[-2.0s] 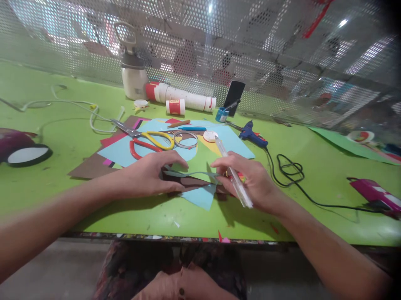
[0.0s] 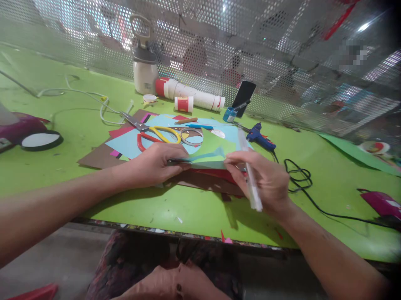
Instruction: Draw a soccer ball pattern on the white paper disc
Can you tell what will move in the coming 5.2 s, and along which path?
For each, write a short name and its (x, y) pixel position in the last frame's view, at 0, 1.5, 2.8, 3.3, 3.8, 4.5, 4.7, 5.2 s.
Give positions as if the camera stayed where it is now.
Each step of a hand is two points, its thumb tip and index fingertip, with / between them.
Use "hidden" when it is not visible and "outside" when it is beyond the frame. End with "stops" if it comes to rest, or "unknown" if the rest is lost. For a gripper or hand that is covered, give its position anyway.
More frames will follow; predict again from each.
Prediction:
clear ballpoint pen: (249, 170) (271, 183) (284, 205) (253, 209) (249, 206) (258, 185) (240, 185) (235, 191)
light green paper scrap: (212, 150) (216, 151) (220, 159) (220, 158) (219, 157) (221, 180) (210, 180) (214, 181)
small red paper hexagon: hidden hidden hidden hidden hidden (233, 173) (221, 177) (216, 181)
bunch of blue and brown paper sheets: (200, 164) (201, 167) (206, 176) (204, 176) (203, 176) (201, 194) (195, 194) (195, 194)
left hand: (189, 165)/(190, 171) (189, 165)/(189, 171) (186, 175)/(195, 178) unknown
right hand: (229, 165)/(227, 161) (238, 176)/(242, 173) (260, 197)/(257, 194) (248, 201)/(238, 202) (244, 202)/(237, 204) (247, 181)/(237, 181) (234, 182)/(226, 183) (230, 189)/(219, 192)

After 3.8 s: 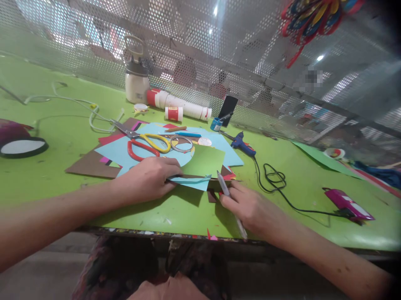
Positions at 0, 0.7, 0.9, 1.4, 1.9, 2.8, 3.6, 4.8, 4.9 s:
clear ballpoint pen: (232, 205) (237, 185) (223, 186) (218, 191) (202, 196) (204, 189) (216, 184) (212, 198) (212, 196)
light green paper scrap: (206, 162) (207, 182) (197, 183) (201, 184) (196, 180) (196, 182) (198, 180) (199, 182) (198, 176)
small red paper hexagon: hidden (217, 175) (208, 180) (202, 183) (187, 190) stops
bunch of blue and brown paper sheets: (191, 180) (189, 197) (184, 196) stops
left hand: (174, 178)/(184, 181) (182, 189)/(187, 193) (180, 183)/(192, 175) (186, 190)/(193, 186) (174, 185)/(181, 187) (181, 193)/(187, 188) (181, 192)/(189, 186) (177, 193)/(180, 197) (176, 195)/(178, 198)
right hand: (228, 201)/(222, 204) (229, 182)/(220, 182) (218, 184)/(211, 185) (214, 190)/(205, 193) (195, 196)/(189, 197) (194, 191)/(190, 192) (202, 186)/(199, 183) (202, 197)/(196, 198) (202, 196)/(196, 197)

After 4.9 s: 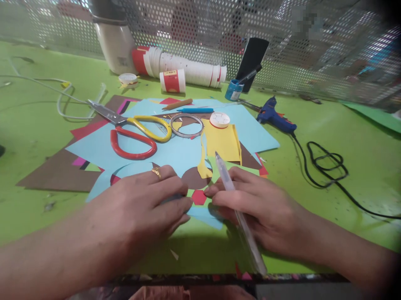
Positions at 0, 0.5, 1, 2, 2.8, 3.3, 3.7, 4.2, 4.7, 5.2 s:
left hand: (181, 210)/(186, 211) (184, 215)/(191, 219) (184, 216)/(194, 216) (187, 211)/(197, 206) (187, 211)/(197, 211) (184, 210)/(178, 225) (168, 192)/(191, 192) (165, 201)/(197, 206) (164, 203)/(199, 205) (175, 207)/(204, 204)

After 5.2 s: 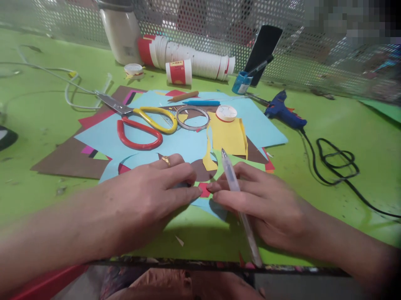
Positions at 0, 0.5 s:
clear ballpoint pen: (241, 208) (299, 203)
left hand: (181, 196)/(209, 195) (176, 202)/(196, 203)
right hand: (229, 208)/(213, 203) (243, 186)/(224, 171)

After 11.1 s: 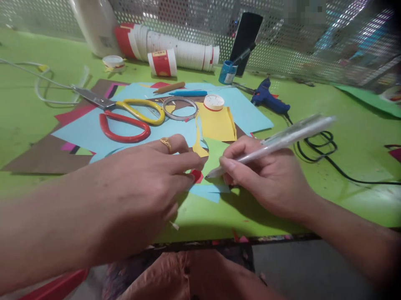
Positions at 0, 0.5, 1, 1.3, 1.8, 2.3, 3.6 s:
clear ballpoint pen: (271, 147) (275, 152) (268, 175) (266, 175) (266, 177) (262, 194) (264, 185)
right hand: (221, 162)/(225, 173) (226, 162)/(226, 175) (209, 179)/(203, 176) (208, 177)/(207, 178) (208, 178)/(206, 178) (205, 181)/(202, 183) (208, 184)/(204, 178)

